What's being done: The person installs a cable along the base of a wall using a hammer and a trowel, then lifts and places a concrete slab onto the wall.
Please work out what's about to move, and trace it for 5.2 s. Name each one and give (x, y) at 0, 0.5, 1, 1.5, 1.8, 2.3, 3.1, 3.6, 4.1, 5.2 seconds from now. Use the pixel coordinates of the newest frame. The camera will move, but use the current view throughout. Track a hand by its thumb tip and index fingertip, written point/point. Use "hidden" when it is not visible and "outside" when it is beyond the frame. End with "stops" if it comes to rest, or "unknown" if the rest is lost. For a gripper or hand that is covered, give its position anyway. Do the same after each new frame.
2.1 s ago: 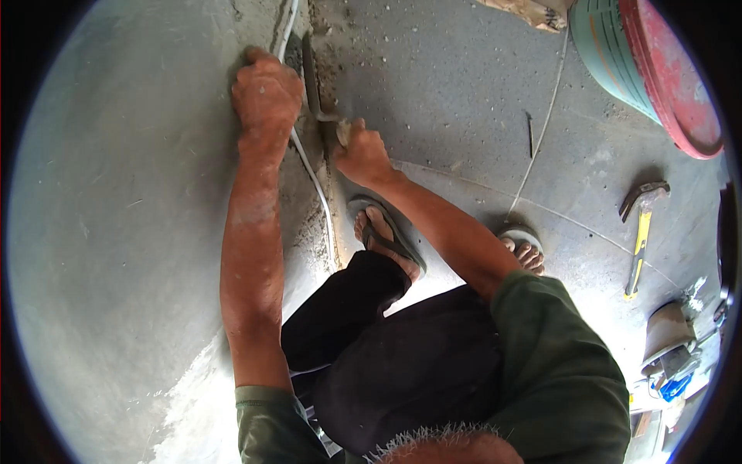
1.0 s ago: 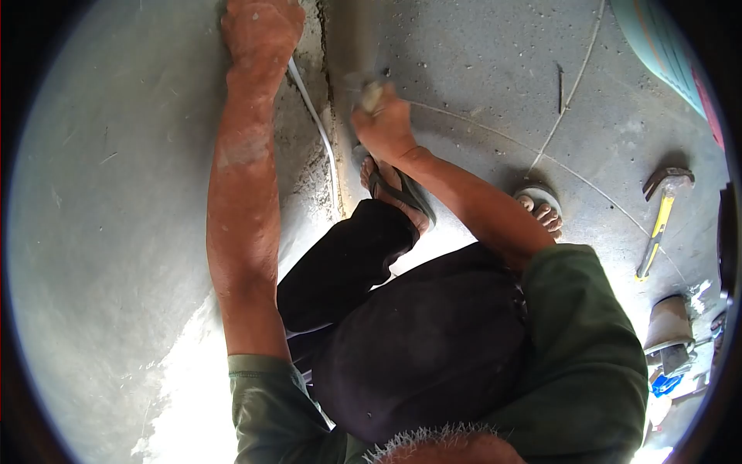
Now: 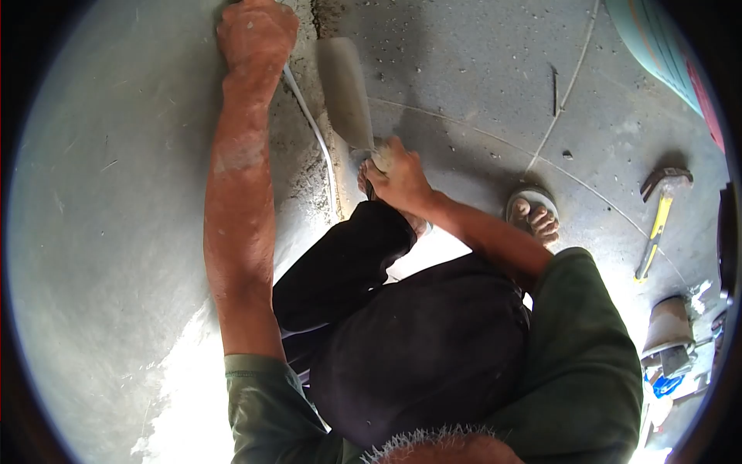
steel trowel with wooden handle: (355, 130) (481, 28) outside outside outside (535, 8) outside outside outside outside
long white cable: (290, 79) (315, 2) (309, 14) (301, 21) (308, 7) (309, 118) (266, 32) (267, 34) (265, 32) outside
left hand: (260, 7)/outside (318, 15)/(306, 11) (328, 33)/(310, 23) (332, 41)/(299, 27) (320, 13)/(291, 9) outside outside outside outside (328, 5)/outside
right hand: (370, 166)/(382, 151) (502, 102)/(523, 90) outside outside outside (550, 94)/(573, 74) outside (349, 1)/outside (354, 7)/(371, 1) outside

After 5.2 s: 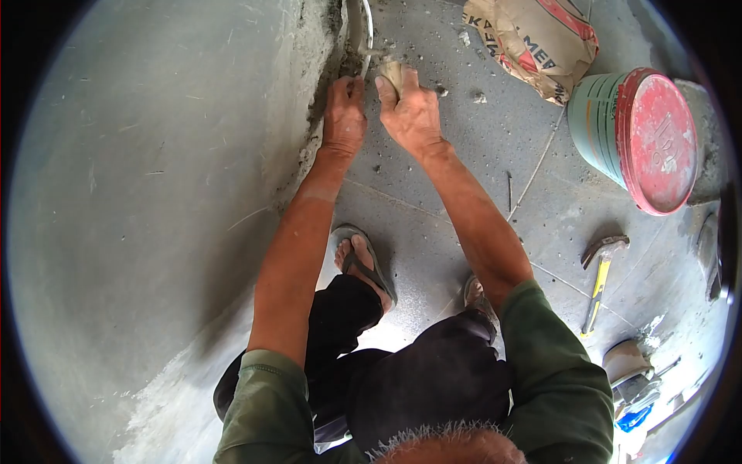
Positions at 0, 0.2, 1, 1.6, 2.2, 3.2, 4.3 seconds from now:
steel trowel with wooden handle: (364, 49) (391, 48) (497, 71) (518, 66) stops
long white cable: (363, 73) (361, 79) (352, 94) (313, 191) (320, 167) (326, 143) (327, 141)
left hand: (355, 96)/(361, 77) (352, 101)/(356, 84) (360, 110)/(351, 96) (334, 179)/(342, 180) (321, 170)/(327, 170) (323, 145)/(330, 147) (322, 144)/(333, 146)
right hand: (386, 86)/(400, 75) (390, 88)/(409, 75) (474, 126)/(494, 118) (412, 110)/(420, 98) (342, 75)/(350, 78) (365, 7)/outside (360, 45)/(362, 43)

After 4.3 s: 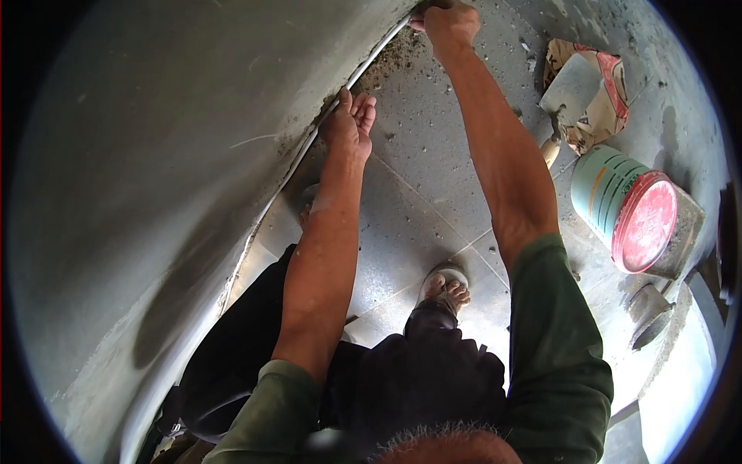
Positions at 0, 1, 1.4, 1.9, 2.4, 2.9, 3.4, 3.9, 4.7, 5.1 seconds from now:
steel trowel with wooden handle: (560, 111) (556, 110) (557, 171) stops
long white cable: (347, 88) (362, 53) (362, 54) (334, 101) (337, 97) (343, 91) (343, 88) (347, 84) (374, 26) (343, 83)
long dark nail: (504, 209) (504, 209) (504, 209) (509, 195) (436, 73) (410, 32) (414, 55) (405, 52) hidden hidden
left hand: (346, 89)/(354, 95) (357, 63)/(373, 58) (358, 61)/(374, 59) (367, 56)/(375, 56) (367, 48)/(375, 44) (380, 47)/(388, 47) (379, 46)/(391, 42) (383, 42)/(390, 37) (365, 38)/(376, 28) (373, 39)/(384, 30)
right hand: (430, 14)/(429, 13) (533, 161)/(553, 165) (545, 217)/(560, 218) (508, 192)/(512, 198) (441, 58)/(448, 37) (414, 15)/(406, 11) (426, 41)/(433, 38) (417, 42)/(419, 45) (539, 289)/(556, 293) (538, 299)/(550, 302)

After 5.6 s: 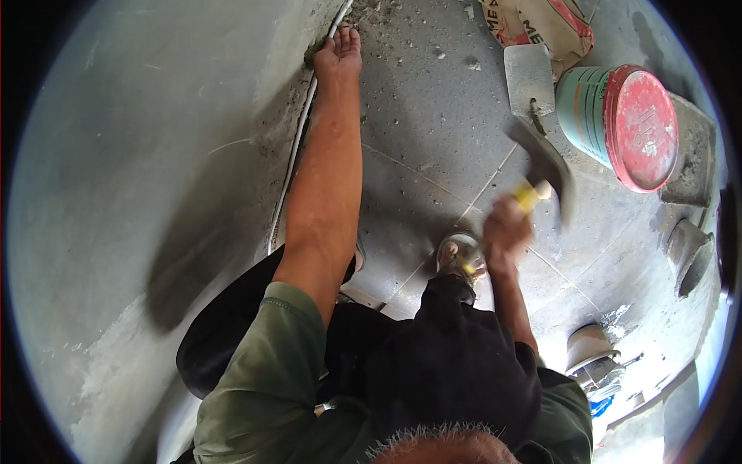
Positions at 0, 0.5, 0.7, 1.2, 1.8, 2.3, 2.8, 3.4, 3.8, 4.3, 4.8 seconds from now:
yellow-handled claw hammer: (522, 203) (380, 82) (376, 77) (386, 88) (368, 78) (390, 82) (373, 72) (362, 74) (374, 77) (365, 71) (383, 91)
long white cable: (313, 86) (313, 89) (314, 89) (313, 92) (312, 92) (311, 94) (310, 94) (309, 97) (310, 97) (312, 97) (297, 122)
left hand: (324, 42)/(332, 30) (324, 43)/(329, 32) (324, 43)/(328, 32) (323, 46)/(327, 34) (323, 43)/(328, 33) (329, 42)/(335, 32) (325, 41)/(333, 33) (326, 46)/(324, 39) (326, 44)/(329, 37) (331, 45)/(338, 36) (320, 75)/(335, 65)
right hand: (508, 197)/(500, 198) (372, 77)/(380, 95) (367, 71)/(377, 86) (373, 86)/(382, 99) (363, 74)/(374, 86) (371, 77)/(378, 88) (359, 72)/(372, 82) (358, 75)/(365, 88) (357, 76)/(366, 88) (354, 70)/(367, 81) (369, 86)/(365, 97)

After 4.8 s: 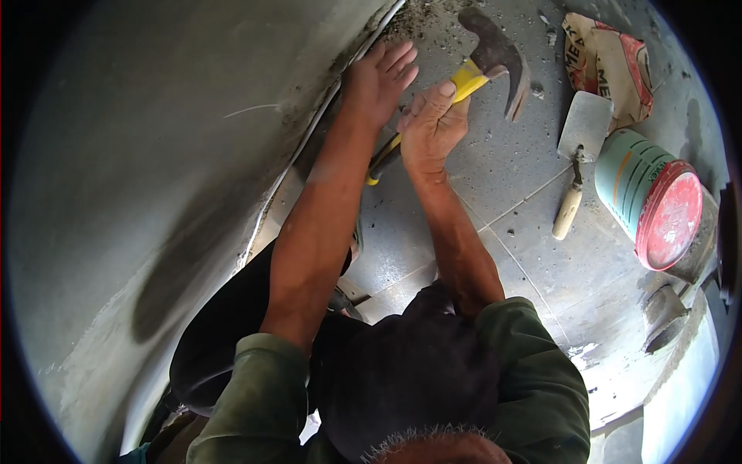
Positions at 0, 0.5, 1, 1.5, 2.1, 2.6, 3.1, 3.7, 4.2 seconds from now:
yellow-handled claw hammer: (452, 93) (433, 77) (435, 70) (419, 55) (426, 76) (491, 141) (511, 164) stops
long white cable: (333, 93) (329, 96) (332, 93) (336, 89) (335, 89) (224, 166) stops
left hand: (376, 47)/(394, 41) (347, 96)/(352, 96) (353, 94)/(357, 91) (358, 93)/(360, 89) (359, 97)/(353, 90) (245, 129)/(229, 70) (220, 385)/(182, 373) (256, 452)/(244, 435) outside
right hand: (441, 83)/(426, 91) (409, 63)/(406, 74) (407, 57)/(406, 73) (405, 49)/(406, 65) (411, 72)/(408, 87) (495, 162)/(510, 158) (539, 452)/(591, 401) outside/(473, 463) outside/(449, 458)

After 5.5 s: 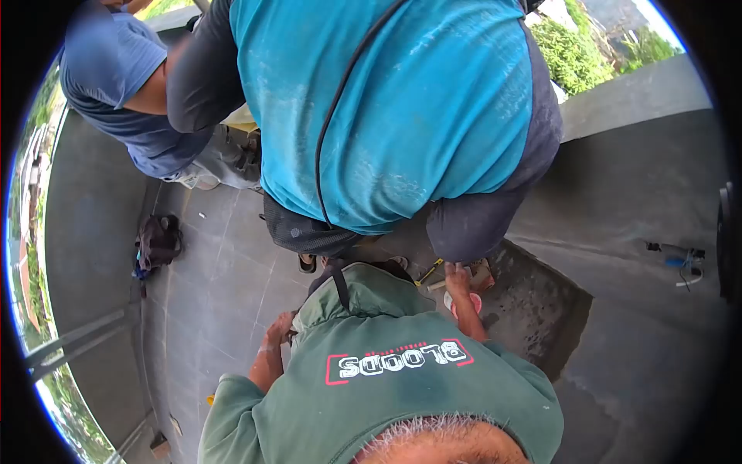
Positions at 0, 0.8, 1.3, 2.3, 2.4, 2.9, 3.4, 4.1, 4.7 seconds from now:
left hand: (305, 302)/(307, 312) (508, 124)/(498, 118) (521, 89)/(512, 92) (388, 316)/(392, 317) (384, 321)/(389, 321) (328, 362)/(338, 356) (329, 375)/(337, 367) (335, 389)/(346, 381) (212, 374)/(227, 371)
right hand: (446, 265)/(450, 263) (608, 145)/(636, 139) (596, 137)/(612, 123) (611, 137)/(621, 130) (615, 140)/(625, 132) (562, 188)/(578, 182) (380, 259)/(389, 256) (345, 270)/(355, 274) (227, 300)/(245, 285)

